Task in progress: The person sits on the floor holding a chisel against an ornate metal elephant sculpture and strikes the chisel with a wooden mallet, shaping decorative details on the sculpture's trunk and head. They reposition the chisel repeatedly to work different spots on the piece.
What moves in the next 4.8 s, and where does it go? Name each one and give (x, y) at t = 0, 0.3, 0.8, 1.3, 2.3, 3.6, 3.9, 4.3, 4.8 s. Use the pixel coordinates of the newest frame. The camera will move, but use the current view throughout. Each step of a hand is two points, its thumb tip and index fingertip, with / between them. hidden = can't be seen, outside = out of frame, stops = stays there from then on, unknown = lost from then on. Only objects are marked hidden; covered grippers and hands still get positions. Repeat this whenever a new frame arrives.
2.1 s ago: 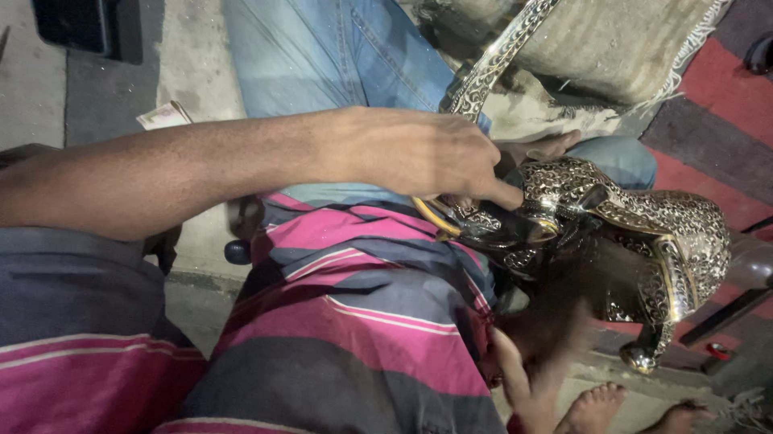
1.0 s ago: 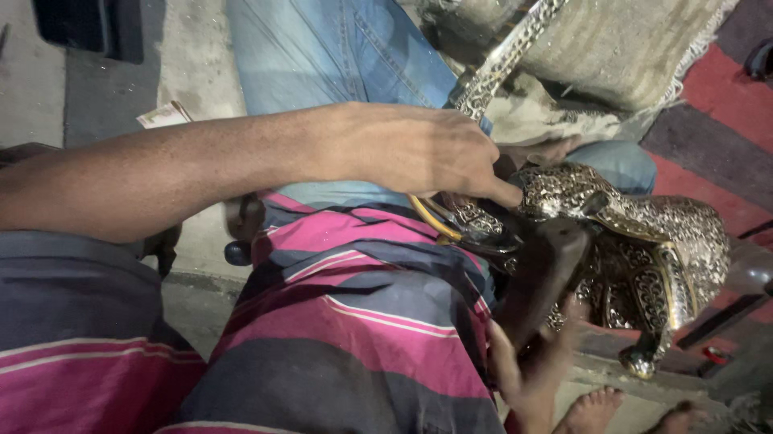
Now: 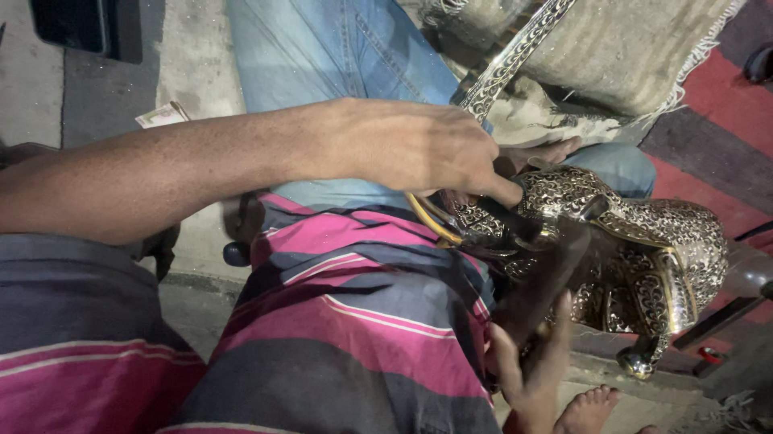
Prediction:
small metal chisel: (506, 217) (504, 214) (505, 211) (506, 209) (486, 175) (468, 168) (463, 177) (466, 184) (457, 190)
dark wooden mallet: (540, 292) (596, 322) (566, 301) (574, 299) (729, 176) (591, 139) (572, 161) (567, 168) (563, 176)
left hand: (467, 194)/(515, 199) (454, 193)/(489, 192) (472, 196)/(527, 200) (476, 192)/(533, 197) (483, 195)/(480, 181) (477, 194)/(457, 189) (471, 196)/(456, 191) (469, 201)/(464, 198) (461, 202)/(460, 200)
right hand: (492, 336)/(561, 294) (522, 348)/(620, 343) (516, 340)/(601, 310) (507, 338)/(579, 307) (656, 215)/(712, 177) (627, 186)/(640, 148) (621, 197)/(643, 165) (613, 212)/(630, 171) (618, 209)/(636, 173)

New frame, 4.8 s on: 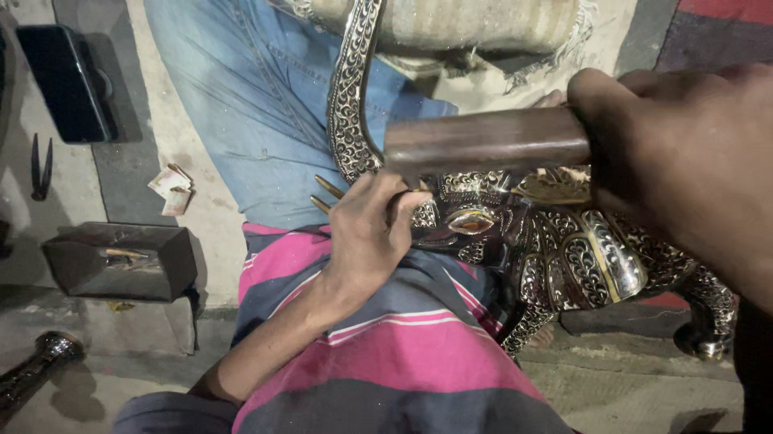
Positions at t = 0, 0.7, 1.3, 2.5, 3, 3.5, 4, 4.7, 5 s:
dark wooden mallet: (519, 140) (494, 170) (473, 173) (452, 180) (436, 185) (444, 174) (451, 180) (452, 191) (451, 188)
left hand: (419, 193)/(415, 192) (403, 213)/(405, 207) (393, 223)/(400, 202) (389, 223)/(393, 205) (376, 222)/(378, 203) (376, 211)/(379, 201) (372, 218)/(377, 203) (366, 229)/(376, 211) (369, 234)/(379, 218)
right hand: (595, 160)/(598, 114) (564, 171)/(568, 132) (537, 173)/(532, 127) (538, 181)/(530, 136) (522, 167)/(499, 125) (530, 180)/(498, 111) (521, 168)/(493, 111) (516, 189)/(495, 129) (516, 177)/(510, 133)

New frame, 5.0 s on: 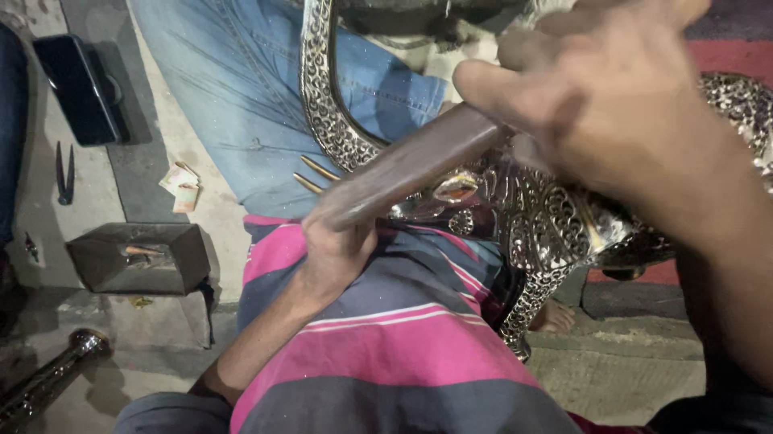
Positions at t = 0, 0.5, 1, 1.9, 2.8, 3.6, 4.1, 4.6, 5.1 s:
ornate metal elephant sculpture: (543, 213) (543, 213) (528, 183) hidden (409, 132) outside stops
small metal chisel: hidden (215, 146) (263, 100) hidden outside outside outside outside outside
dark wooden mallet: (435, 152) (708, 58) (772, 147) outside outside outside hidden hidden hidden
left hand: (368, 217)/(374, 199) (260, 143)/(236, 134) (292, 93)/(273, 83) unknown
right hand: (503, 137)/(487, 86) (629, 161)/(641, 101) (602, 217)/(609, 194) outside (551, 170)/(583, 150) outside unknown

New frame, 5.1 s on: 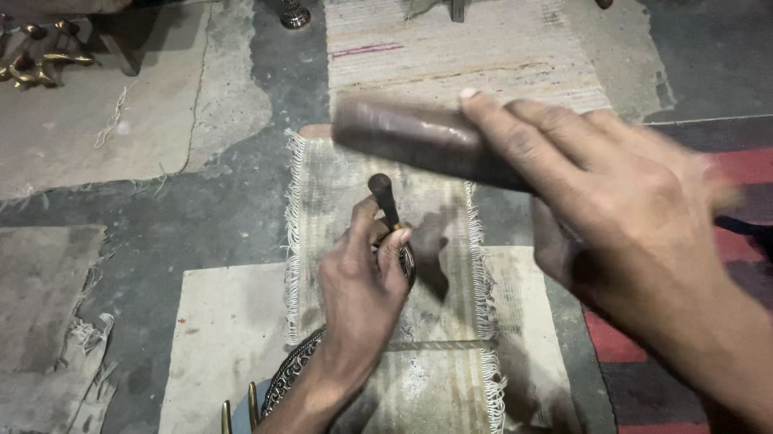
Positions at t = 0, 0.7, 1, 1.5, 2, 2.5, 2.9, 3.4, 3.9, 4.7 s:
small metal chisel: (388, 205) (396, 209) (400, 215) (384, 214) (389, 217) (391, 220) (394, 228) (401, 230) (406, 230) (407, 235)
dark wooden mallet: (453, 147) (464, 139) (463, 180) (458, 157) (467, 162) (467, 162) (470, 196) (477, 204) (490, 208) (520, 207)
left hand: (402, 234)/(385, 200) (405, 234)/(394, 201) (402, 242)/(394, 205) (391, 240)/(378, 196) (396, 241)/(386, 207) (398, 244)/(387, 213) (402, 249)/(392, 223) (403, 254)/(396, 219) (405, 253)/(396, 218) (401, 264)/(405, 224)
right hand: (554, 168)/(473, 117) (577, 172)/(504, 120) (582, 204)/(496, 147) (567, 183)/(512, 122) (589, 189)/(527, 131) (579, 207)/(515, 113) (581, 226)/(513, 152) (576, 230)/(516, 160) (603, 235)/(539, 173) (618, 261)/(566, 184)

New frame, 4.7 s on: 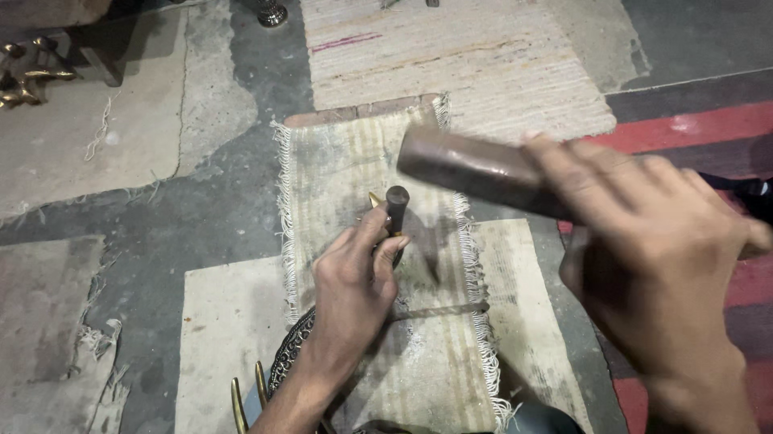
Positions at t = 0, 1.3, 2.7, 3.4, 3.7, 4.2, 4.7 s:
small metal chisel: (395, 213) (400, 224) (403, 244) (406, 238) (403, 241) (413, 247) (411, 247)
dark wooden mallet: (495, 172) (521, 176) (492, 237) (493, 226) (531, 222) (535, 222) (585, 238)
left hand: (392, 242)/(392, 202) (389, 251)/(400, 208) (400, 264)/(408, 228) (395, 259)/(404, 227) (381, 270)/(398, 229) (382, 268)/(404, 233) (396, 269)/(405, 235)
right hand: (590, 214)/(535, 145) (579, 245)/(526, 166) (568, 271)/(539, 193) (568, 278)/(566, 221) (581, 280)/(597, 198) (572, 297)/(592, 220) (597, 291)/(554, 240)

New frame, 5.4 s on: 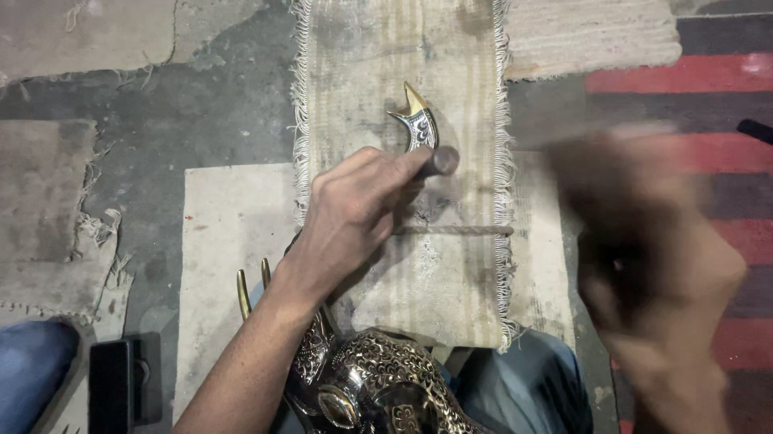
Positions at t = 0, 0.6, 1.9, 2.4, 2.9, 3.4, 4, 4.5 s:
small metal chisel: (437, 164) (436, 168) (433, 184) (429, 178) (427, 187) (415, 182) (421, 184) (412, 184)
dark wooden mallet: (622, 193) (641, 166) (569, 216) (579, 216) (531, 201) (515, 206) (563, 198) (520, 215)
left hand: (418, 185)/(439, 148) (407, 195)/(429, 151) (411, 204)/(430, 165) (421, 212)/(429, 161) (421, 218)/(426, 175) (416, 222)/(420, 167) (409, 210)/(419, 170) (381, 205)/(408, 171)
right hand: (605, 223)/(624, 140) (604, 252)/(714, 155) (586, 237)/(615, 158) (588, 235)/(597, 166) (595, 222)/(592, 163) (579, 224)/(569, 169) (579, 224)/(580, 164) (573, 229)/(570, 177)

